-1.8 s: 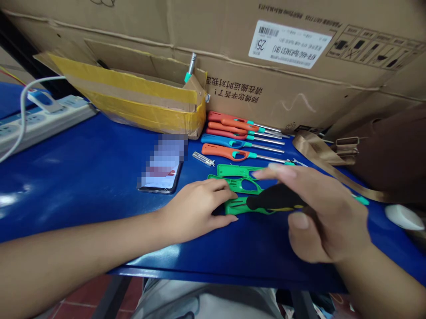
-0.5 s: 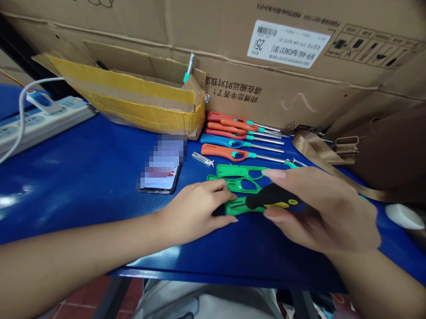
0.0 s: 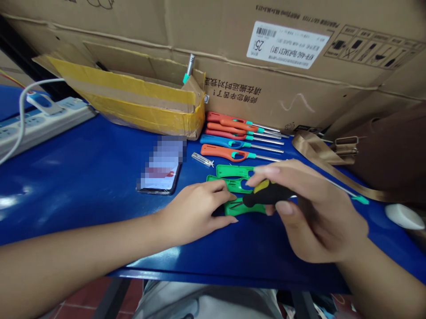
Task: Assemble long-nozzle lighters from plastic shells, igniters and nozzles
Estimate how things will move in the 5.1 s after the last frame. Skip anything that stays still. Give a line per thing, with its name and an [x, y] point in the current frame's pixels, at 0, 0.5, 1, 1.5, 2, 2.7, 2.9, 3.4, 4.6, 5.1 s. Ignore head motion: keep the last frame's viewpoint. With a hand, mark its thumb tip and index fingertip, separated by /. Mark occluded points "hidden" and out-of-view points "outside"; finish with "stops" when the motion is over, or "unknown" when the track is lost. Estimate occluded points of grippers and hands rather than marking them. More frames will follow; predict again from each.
black and yellow screwdriver: [266, 193] [271, 204] [267, 192] [268, 203] [266, 194] [269, 191] [269, 198] [266, 193] [267, 198] [270, 207]
right hand: [278, 203]/[257, 181] [261, 211]/[256, 195] [276, 206]/[255, 178] [262, 213]/[255, 190] [278, 207]/[253, 181] [278, 203]/[256, 177] [265, 208]/[260, 187] [270, 209]/[257, 176] [273, 203]/[258, 182] [276, 211]/[253, 200]

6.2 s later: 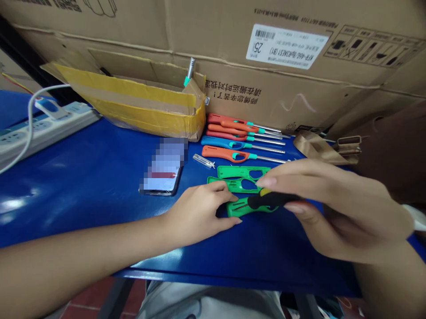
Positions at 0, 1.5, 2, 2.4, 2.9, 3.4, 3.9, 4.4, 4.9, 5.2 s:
black and yellow screwdriver: hidden hidden hidden [377, 124] outside [356, 143] [338, 157] [325, 158] [308, 156] [308, 156]
green long-nozzle lighter: [245, 208] [243, 210] [258, 213] [260, 216] [250, 118] [246, 120] stops
green plastic shell half: [237, 186] [237, 186] [237, 186] [237, 186] [237, 186] [237, 186] [237, 186] [264, 187] [252, 189] [248, 190]
metal nozzle with wired igniter: hidden [334, 181] [334, 181] [334, 181] [334, 181] [334, 181] [334, 181] [334, 181] [334, 181] [314, 163]
left hand: [238, 219]/[237, 202] [237, 218]/[236, 203] [225, 225]/[228, 209] [233, 226]/[238, 216] [231, 113]/[231, 111] unknown
right hand: [282, 203]/[260, 188] [265, 210]/[250, 182] [314, 179]/[344, 143] [345, 134]/[350, 144] [351, 135]/[369, 138] [311, 147]/[325, 145] [317, 161]/[314, 155] [313, 159]/[306, 155] [310, 161]/[310, 166] [305, 155]/[303, 158]

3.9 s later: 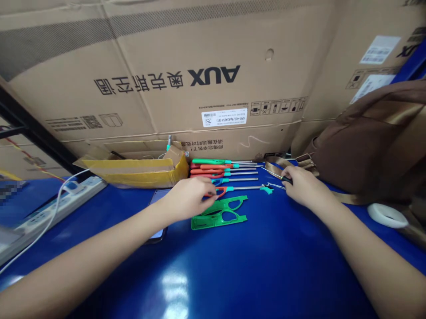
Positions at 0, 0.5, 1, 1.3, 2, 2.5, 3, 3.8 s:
black and yellow screwdriver: [285, 178] [281, 180] [270, 189] stops
green plastic shell half: [218, 220] [219, 219] [221, 222] [219, 224] [217, 239] [209, 230] [204, 227] [204, 227]
metal nozzle with wired igniter: [282, 188] [282, 188] [282, 188] [279, 185] [266, 216] [244, 209] [246, 214] [242, 226]
left hand: [216, 196]/[213, 199] [205, 225]/[210, 223] [207, 233]/[213, 229] [204, 232]/[206, 231] [206, 244]/[205, 239] [203, 230]/[203, 227] [205, 220]/[210, 221] [213, 250]/[216, 248]
right hand: [283, 182]/[280, 177] [283, 180]/[277, 177] [279, 183]/[280, 187] [265, 181]/[265, 183] [253, 216]/[247, 212] [242, 211]/[241, 214] [239, 217]/[241, 219] [237, 228]/[236, 226]

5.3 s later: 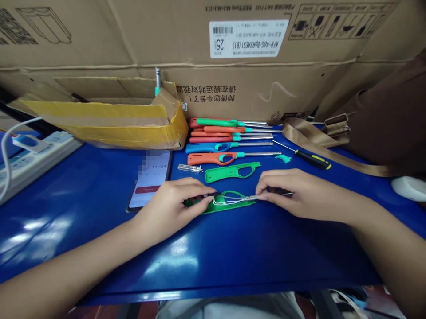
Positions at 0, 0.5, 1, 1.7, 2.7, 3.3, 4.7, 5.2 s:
metal nozzle with wired igniter: [257, 197] [258, 206] [257, 199] [257, 201] [254, 201] [251, 198] [253, 202] [253, 202]
left hand: [211, 199]/[219, 195] [214, 199]/[221, 198] [214, 201]/[222, 198] [215, 203]/[223, 199] [217, 213]/[221, 199] stops
right hand: [261, 196]/[261, 202] [265, 207]/[264, 215] [262, 202]/[260, 204] [262, 202]/[258, 207] [253, 200]/[252, 201] [244, 202]/[237, 201] [247, 206]/[243, 205] [249, 201]/[244, 204]

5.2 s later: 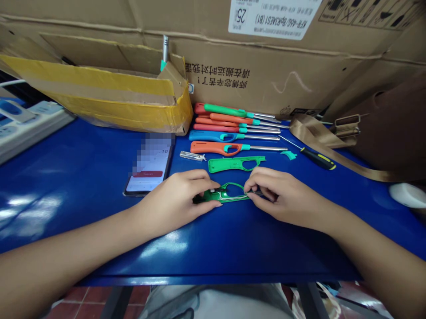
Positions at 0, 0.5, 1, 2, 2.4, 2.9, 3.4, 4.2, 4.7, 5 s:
small teal plastic trigger: [289, 155] [289, 155] [289, 155] [289, 155] [289, 155] [289, 154] [266, 164] [249, 188] [236, 196] [234, 191]
left hand: [218, 201]/[224, 189] [219, 203]/[224, 192] [219, 204]/[222, 193] [219, 202]/[227, 194] [219, 204]/[226, 193] [216, 201]/[224, 190] [216, 199]/[223, 184] [222, 195]/[229, 188] [227, 203]/[233, 204] [223, 197]/[228, 198]
right hand: [253, 194]/[247, 196] [256, 199]/[251, 199] [262, 202]/[252, 202] [241, 198]/[247, 200] [255, 172]/[257, 179] [288, 155]/[291, 157] [264, 170]/[254, 156] [250, 189]/[253, 189] [243, 199]/[237, 197] [246, 195]/[239, 198]

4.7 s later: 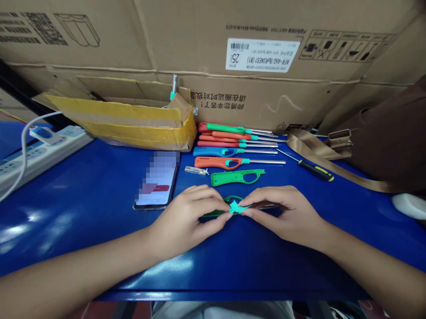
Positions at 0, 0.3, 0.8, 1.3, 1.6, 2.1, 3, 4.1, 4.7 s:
left hand: [229, 216]/[235, 216] [226, 209]/[230, 210] [218, 206]/[224, 200] [219, 204]/[223, 204] [221, 204]/[223, 206] [221, 205]/[223, 207] [222, 204]/[224, 207] [228, 221]/[231, 205] [225, 215]/[232, 202]
right hand: [244, 211]/[239, 210] [247, 207]/[240, 210] [249, 206]/[242, 210] [247, 209]/[240, 212] [247, 211]/[242, 216] [247, 210]/[245, 218] [249, 209]/[242, 217] [250, 206]/[244, 212] [252, 206]/[246, 211]

